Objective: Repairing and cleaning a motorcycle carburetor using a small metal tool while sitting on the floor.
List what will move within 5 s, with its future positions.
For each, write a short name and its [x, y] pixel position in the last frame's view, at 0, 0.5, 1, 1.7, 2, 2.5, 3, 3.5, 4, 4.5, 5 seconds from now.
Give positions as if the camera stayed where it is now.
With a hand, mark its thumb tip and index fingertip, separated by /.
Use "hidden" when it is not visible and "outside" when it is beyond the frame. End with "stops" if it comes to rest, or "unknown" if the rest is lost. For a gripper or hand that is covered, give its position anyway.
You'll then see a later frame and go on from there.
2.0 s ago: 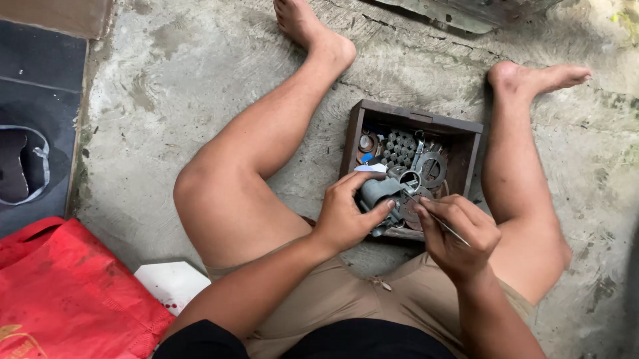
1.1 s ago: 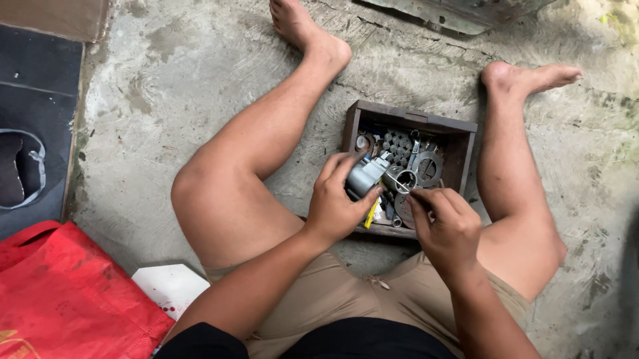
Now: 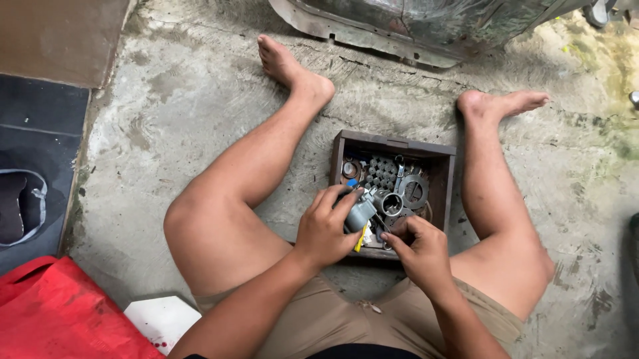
right hand: [384, 236]/[391, 237] [384, 239]/[389, 235] [383, 236]/[390, 236] [377, 230]/[374, 235] [377, 230]/[381, 230] [377, 230]/[385, 230] [373, 228]/[377, 225] [373, 227]/[378, 224] [368, 214]/[365, 212] [380, 223]/[378, 211] [390, 223]/[392, 230]

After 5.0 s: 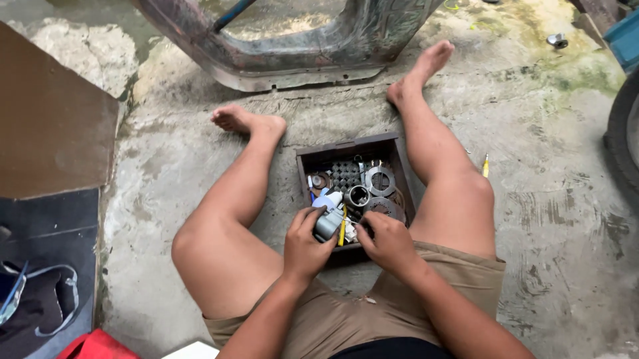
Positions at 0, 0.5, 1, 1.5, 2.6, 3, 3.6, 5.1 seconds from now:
gray metal carburetor body: [329, 223] [321, 222] [325, 210] [320, 208] [313, 211] [309, 215] [309, 211] [289, 227]
thin metal pick tool: hidden [346, 220] [347, 210] [342, 207] [348, 206] hidden hidden [365, 162]
left hand: [337, 235]/[325, 210] [331, 231]/[316, 210] [330, 221]/[321, 196] [328, 217]/[315, 195] [309, 206]/[302, 195] [309, 205]/[301, 196] [302, 201]/[306, 196] [282, 222]/[279, 210]
right hand: [358, 223]/[364, 229] [355, 224]/[355, 226] [354, 215]/[357, 218] [348, 213]/[351, 216] [357, 210]/[351, 209] [365, 207]/[360, 200] [365, 206]/[365, 189] [369, 168]/[367, 167]

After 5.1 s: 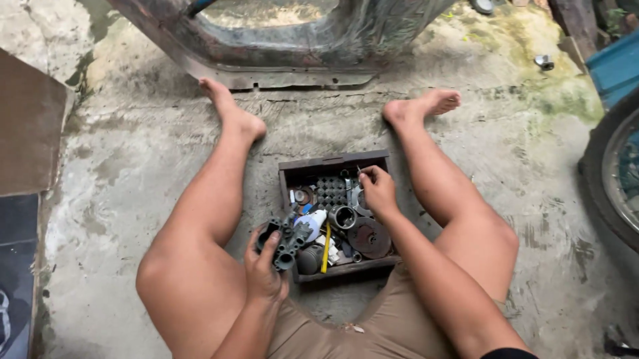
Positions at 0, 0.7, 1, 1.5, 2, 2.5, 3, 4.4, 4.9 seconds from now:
gray metal carburetor body: [283, 242] [302, 249] [304, 249] [305, 247] [306, 249] [307, 250] [309, 250] [324, 196] [318, 198]
thin metal pick tool: [359, 171] [358, 169] [359, 170] [359, 168] [360, 169] [358, 170] [356, 171] [373, 154] [368, 164]
left hand: [276, 238]/[272, 224] [295, 243]/[291, 229] [298, 244]/[293, 230] [301, 243]/[296, 230] [301, 243]/[296, 230] [302, 244]/[300, 233] [306, 245]/[302, 232] [330, 195]/[310, 167] [298, 209]/[300, 176]
right hand: [363, 177]/[360, 176] [360, 171]/[357, 175] [361, 170]/[356, 175] [360, 170]/[358, 172] [362, 168]/[356, 177] [359, 169]/[353, 174] [358, 171]/[353, 174] [373, 155]/[366, 151] [369, 172]/[362, 158]

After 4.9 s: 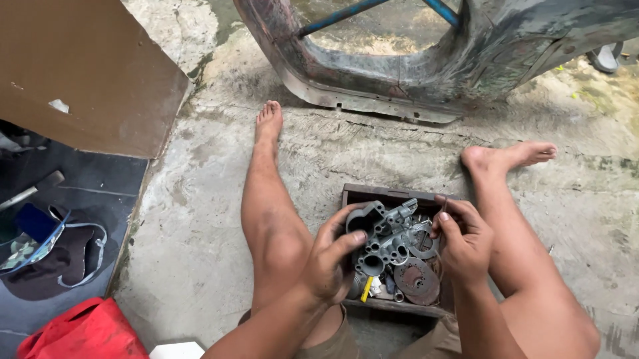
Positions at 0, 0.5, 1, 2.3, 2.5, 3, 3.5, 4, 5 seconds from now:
gray metal carburetor body: [383, 234] [375, 235] [381, 239] [374, 247] [383, 271] [393, 270] [374, 257] [374, 255] [367, 249]
thin metal pick tool: [443, 207] [497, 289] [422, 277] [447, 298] [464, 331] [481, 335] [387, 294] [376, 296] [394, 286]
left hand: [361, 240]/[371, 206] [372, 260]/[366, 206] [366, 247]/[363, 212] [348, 241]/[359, 214] [354, 273]/[376, 226] [358, 260]/[387, 226] [346, 248]/[369, 219] [346, 253]/[364, 220] [371, 273]/[357, 226]
right hand: [442, 216]/[438, 200] [540, 310]/[562, 299] [452, 309]/[465, 310] [503, 345]/[514, 330] [521, 129]/[541, 148] [548, 143]/[544, 145] [545, 145]/[543, 146] [544, 145]/[541, 147] [545, 149]/[539, 150]

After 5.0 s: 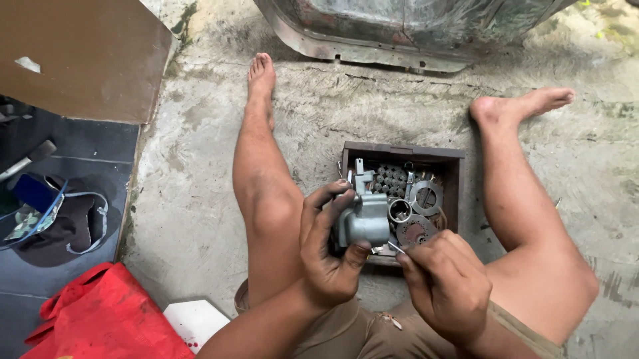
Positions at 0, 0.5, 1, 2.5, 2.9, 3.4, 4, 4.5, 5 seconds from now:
gray metal carburetor body: [362, 216] [365, 223] [364, 221] [357, 229] [335, 220] [337, 234] [338, 231] [335, 225] [328, 228]
thin metal pick tool: [397, 249] [404, 241] [404, 236] hidden [375, 242] [361, 259] [358, 251] [356, 255] [361, 277]
left hand: [367, 242]/[352, 191] [375, 250]/[363, 205] [381, 247]/[367, 203] [370, 266]/[358, 177] [308, 233]/[330, 161] [311, 247]/[326, 177] [313, 244]/[329, 192] [302, 221]/[323, 177] [292, 222]/[319, 179]

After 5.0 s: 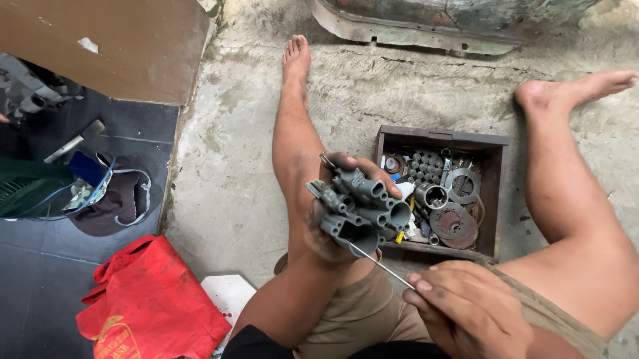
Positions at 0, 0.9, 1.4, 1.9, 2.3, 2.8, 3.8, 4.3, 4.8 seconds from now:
gray metal carburetor body: [359, 212] [360, 214] [361, 220] [364, 220] [367, 217] [369, 219] [368, 221] [366, 232] [401, 259]
thin metal pick tool: [384, 267] [386, 260] [394, 252] [402, 242] [414, 244] [412, 244] [422, 257] [505, 218] [519, 214]
left hand: [322, 205]/[352, 162] [336, 229]/[348, 173] [353, 244]/[351, 185] [367, 245]/[352, 189] [374, 236]/[361, 183] [377, 241]/[366, 186] [351, 230]/[361, 175] [338, 224]/[368, 180] [372, 251]/[410, 207]
right hand: [632, 83]/[625, 82] [628, 85]/[623, 84] [624, 83]/[617, 84] [622, 83]/[616, 84] [620, 83]/[613, 86] [620, 86]/[613, 88] [624, 90]/[615, 91] [612, 96]/[607, 96] [596, 98]/[596, 98]

